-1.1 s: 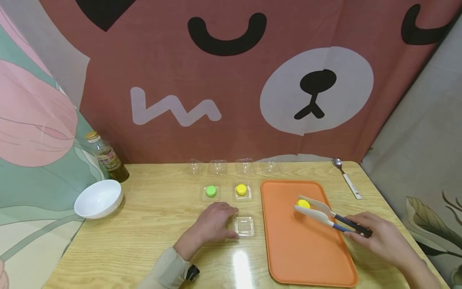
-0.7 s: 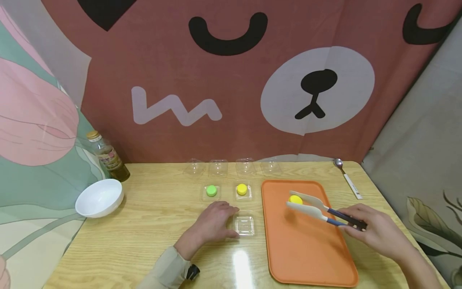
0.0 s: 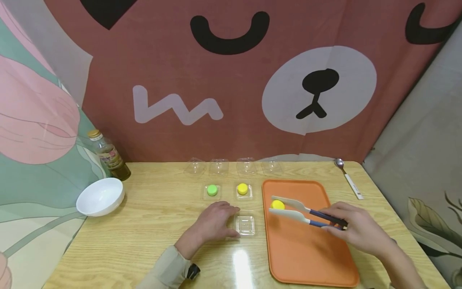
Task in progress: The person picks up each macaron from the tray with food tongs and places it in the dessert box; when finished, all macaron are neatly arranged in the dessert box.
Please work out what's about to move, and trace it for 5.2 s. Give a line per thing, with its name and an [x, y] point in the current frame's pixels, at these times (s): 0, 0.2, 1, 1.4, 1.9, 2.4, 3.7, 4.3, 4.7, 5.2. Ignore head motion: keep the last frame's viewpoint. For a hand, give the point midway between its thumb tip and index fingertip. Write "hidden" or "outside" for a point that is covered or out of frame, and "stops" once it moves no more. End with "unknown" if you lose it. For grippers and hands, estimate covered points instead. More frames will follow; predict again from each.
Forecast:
blue-handled food tongs: [329, 221] [324, 222] [310, 226] [308, 227] [304, 227] [298, 227] [294, 226] [296, 225] [298, 225] [325, 214]
yellow macaron: [278, 206] [272, 209] [260, 218] [258, 221] [254, 222] [250, 222] [248, 225] stops
right hand: [322, 223] [316, 224] [302, 228] [299, 229] [296, 229] [290, 229] [287, 229] unknown

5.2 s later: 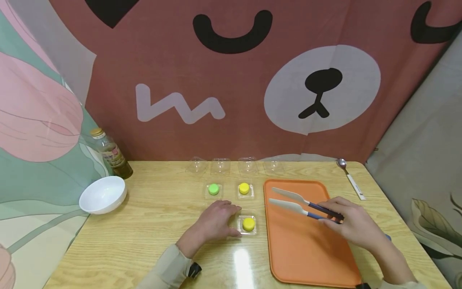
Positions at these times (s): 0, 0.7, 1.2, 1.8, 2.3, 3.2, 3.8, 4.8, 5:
blue-handled food tongs: [327, 214] [365, 214] [379, 224] [376, 232] stops
right hand: [320, 217] [361, 212] [377, 217] [370, 227] [365, 217] [299, 164] [291, 168] [287, 169] [286, 169]

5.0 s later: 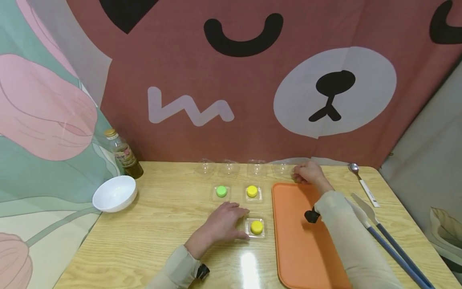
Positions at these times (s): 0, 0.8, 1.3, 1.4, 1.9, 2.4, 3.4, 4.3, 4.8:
clear plastic dome lid: [283, 169] [286, 170] [275, 186] [271, 189] [267, 198] [263, 197] [260, 200] [257, 212] [257, 223]
right hand: [296, 172] [300, 169] [288, 184] [286, 189] [283, 198] [278, 193] [271, 194] [266, 214] [265, 222]

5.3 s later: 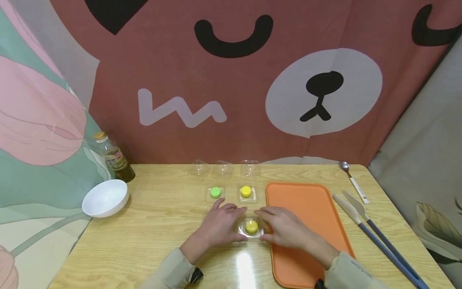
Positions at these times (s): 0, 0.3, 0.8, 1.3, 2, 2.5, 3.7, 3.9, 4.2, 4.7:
left hand: [249, 225] [248, 225] [248, 226] [248, 226] [248, 227] [232, 216] [208, 221] stops
right hand: [259, 226] [259, 226] [259, 226] [259, 225] [258, 225] [258, 225] [265, 169] [265, 171] [263, 172] [261, 173]

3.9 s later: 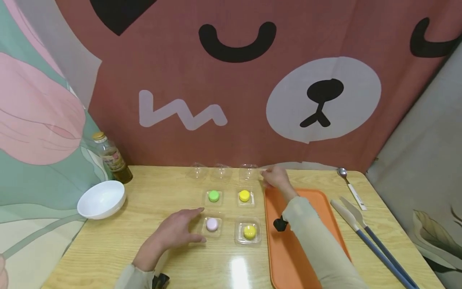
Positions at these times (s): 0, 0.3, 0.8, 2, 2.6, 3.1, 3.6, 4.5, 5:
clear plastic dome lid: [249, 172] [249, 172] [249, 172] [251, 175] [249, 196] [246, 194] [237, 192] [242, 200] [236, 205]
left hand: [206, 224] [208, 224] [208, 223] [208, 223] [208, 223] [209, 211] [227, 200] [237, 200] [233, 204]
right hand: [264, 175] [262, 176] [260, 176] [264, 176] [265, 195] [260, 195] [252, 195] [252, 192] [246, 200]

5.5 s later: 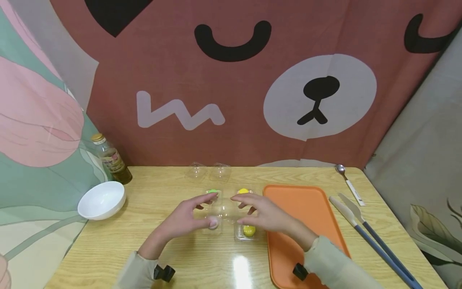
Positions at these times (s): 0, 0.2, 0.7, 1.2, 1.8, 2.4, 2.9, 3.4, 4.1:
clear plastic dome lid: [224, 210] [220, 211] [214, 214] [212, 219] [212, 220] stops
left hand: [220, 208] [217, 210] [212, 212] [207, 218] [207, 221] [207, 221] [207, 221] [207, 221] [207, 217]
right hand: [235, 210] [231, 212] [223, 213] [219, 218] [218, 221] [219, 221] [220, 222] [225, 213] [255, 191]

